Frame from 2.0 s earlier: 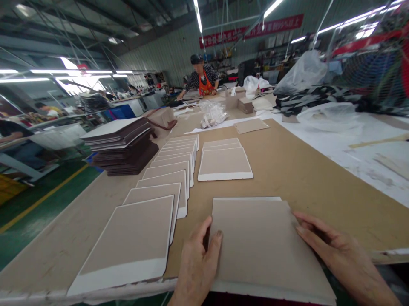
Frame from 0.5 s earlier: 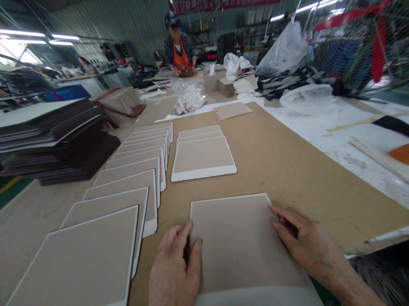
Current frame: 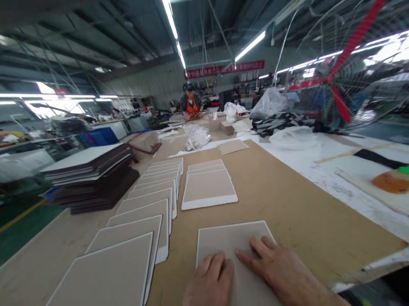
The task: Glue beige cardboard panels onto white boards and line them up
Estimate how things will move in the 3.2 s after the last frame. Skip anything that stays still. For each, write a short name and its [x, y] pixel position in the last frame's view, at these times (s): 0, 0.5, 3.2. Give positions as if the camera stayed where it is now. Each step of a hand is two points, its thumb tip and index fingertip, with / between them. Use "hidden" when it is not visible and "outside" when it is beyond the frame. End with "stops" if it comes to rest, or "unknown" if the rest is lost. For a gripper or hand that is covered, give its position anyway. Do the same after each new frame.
beige cardboard panel: [236, 251] [245, 268] [211, 197]
white board: [238, 259] [249, 279] [211, 202]
beige cardboard panel: [233, 147] [233, 147] [283, 186]
left hand: [217, 279]/[231, 262] outside/[231, 273] [229, 259]/[234, 243]
right hand: [265, 265]/[237, 252] [308, 264]/[287, 252] [280, 206]/[280, 184]

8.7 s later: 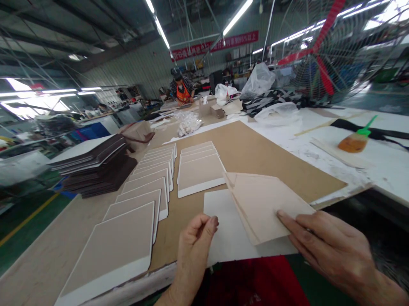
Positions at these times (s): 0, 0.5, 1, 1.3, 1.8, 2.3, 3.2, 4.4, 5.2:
beige cardboard panel: [267, 204] [257, 212] [284, 196] [269, 200] [255, 233] [249, 238] [238, 211] [236, 207] [235, 211]
left hand: [215, 217]/[217, 232] [211, 208]/[214, 220] [218, 209]/[218, 204] [222, 214]/[221, 215] [205, 226]/[205, 235] [210, 223]/[204, 224] [209, 206]/[209, 204] stops
right hand: [295, 230]/[279, 218] [277, 240]/[258, 228] [308, 209]/[304, 225] [288, 222]/[285, 235] [304, 214]/[294, 196] [287, 222]/[284, 209] [264, 198]/[263, 195] stops

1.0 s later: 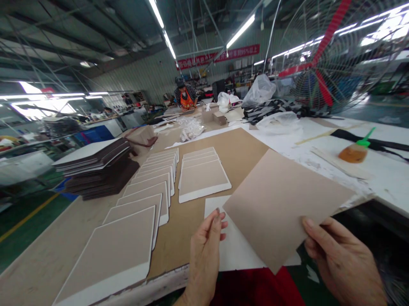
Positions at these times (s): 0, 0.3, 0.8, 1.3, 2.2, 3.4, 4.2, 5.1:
beige cardboard panel: [284, 204] [269, 209] [254, 244] [252, 252] [243, 229] [240, 226] [241, 228] [240, 221]
white board: [235, 240] [235, 240] [235, 240] [235, 240] [235, 240] [235, 240] [235, 240] [233, 221]
left hand: [219, 216]/[219, 211] [223, 221]/[221, 222] [205, 233]/[205, 243] [210, 230]/[204, 232] [209, 212]/[209, 211] [211, 212]/[207, 210] [209, 214]/[210, 211] [232, 235]/[225, 216]
right hand: [308, 218]/[305, 234] [288, 230]/[286, 244] [304, 223]/[294, 205] [288, 231]/[284, 218] [264, 206]/[263, 203] [264, 206]/[261, 203] [264, 207]/[264, 203] [243, 224]/[235, 216]

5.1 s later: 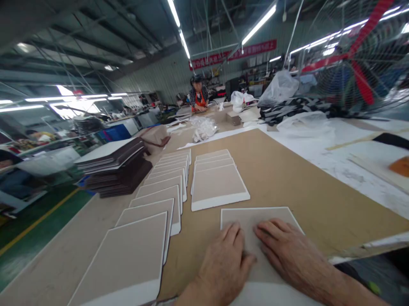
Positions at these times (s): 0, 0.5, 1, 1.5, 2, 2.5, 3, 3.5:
beige cardboard panel: [262, 238] [264, 241] [250, 215] [218, 186] [219, 197] [224, 195] stops
white board: [263, 248] [266, 250] [252, 225] [218, 190] [220, 201] [226, 200] stops
white board with beige panel: [125, 261] [125, 261] [125, 261] [125, 261] [125, 261] [131, 257] [137, 253] [154, 231]
left hand: [254, 257]/[245, 232] outside/[240, 253] [200, 257]/[221, 227] [191, 210]/[204, 199] [192, 226]/[202, 209] unknown
right hand: [267, 244]/[257, 232] [320, 286]/[293, 260] [307, 236]/[277, 219] [247, 201]/[231, 196] [253, 214]/[235, 207] [173, 295]/[163, 275] [136, 289]/[153, 263] [177, 243]/[183, 225]

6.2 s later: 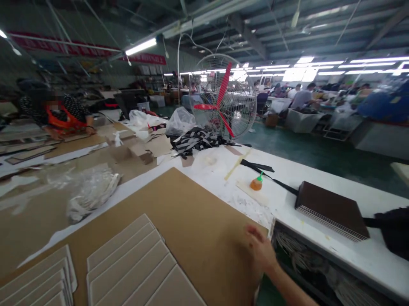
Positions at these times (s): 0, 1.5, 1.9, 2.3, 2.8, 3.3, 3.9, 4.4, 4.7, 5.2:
glue bottle with green nozzle: [257, 183] [249, 234] outside outside [203, 298] [202, 291] outside outside [201, 295] [189, 291]
right hand: [248, 231]/[245, 227] [251, 228]/[246, 224] [234, 305]/[231, 290] outside/[215, 291] outside/[202, 286] [196, 303]/[201, 282] outside outside outside/[201, 285] [182, 297]/[190, 282]

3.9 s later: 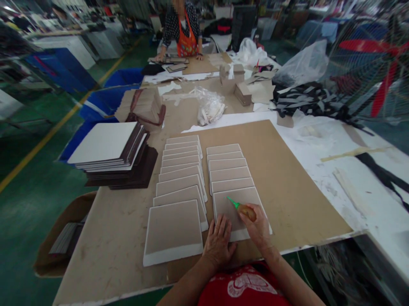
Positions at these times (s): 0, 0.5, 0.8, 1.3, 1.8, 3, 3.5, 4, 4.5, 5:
glue bottle with green nozzle: [246, 212] [245, 209] [270, 208] [261, 200] [262, 197] [249, 195] [246, 198] [261, 182] [243, 183] [240, 184]
right hand: [242, 212]/[246, 206] [242, 210]/[246, 204] [265, 208]/[271, 204] [257, 199]/[261, 197] [259, 195]/[263, 194] [246, 194]/[249, 191] [241, 199]/[246, 194] [259, 179]/[262, 179] [240, 182]/[244, 180] [236, 183]/[241, 180]

